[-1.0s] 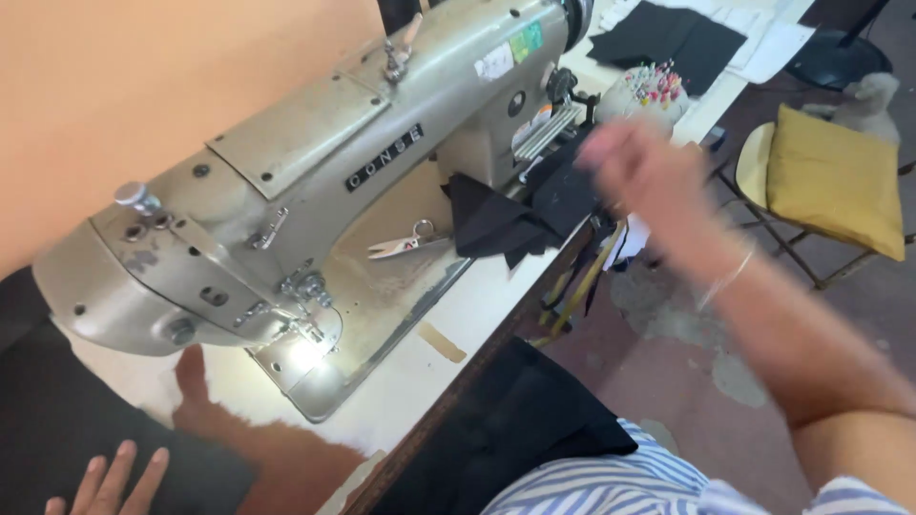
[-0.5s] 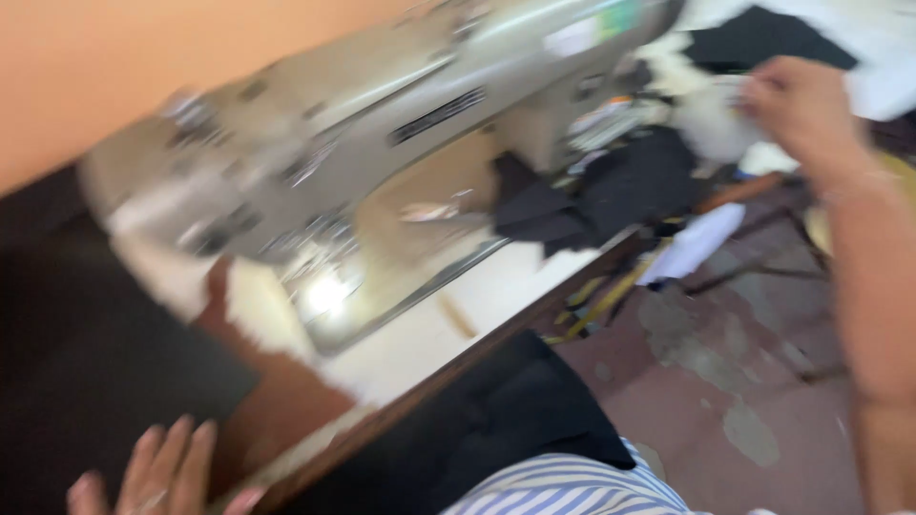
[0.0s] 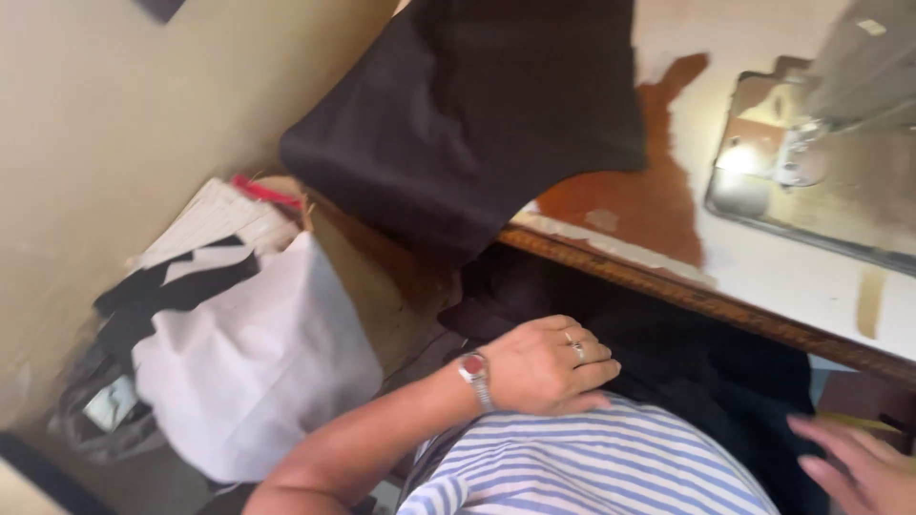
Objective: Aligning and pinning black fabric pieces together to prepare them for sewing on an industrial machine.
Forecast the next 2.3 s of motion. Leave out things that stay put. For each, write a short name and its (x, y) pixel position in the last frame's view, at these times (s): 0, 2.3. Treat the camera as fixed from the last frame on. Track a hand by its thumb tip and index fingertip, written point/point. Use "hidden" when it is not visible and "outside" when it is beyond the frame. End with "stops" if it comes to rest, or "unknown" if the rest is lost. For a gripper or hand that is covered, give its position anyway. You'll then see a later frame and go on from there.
large black fabric panel: (465, 114) (646, 254)
left hand: (609, 394)/(611, 361) (439, 146)/(404, 122)
right hand: (823, 457)/(814, 417) (848, 429)/(850, 402)

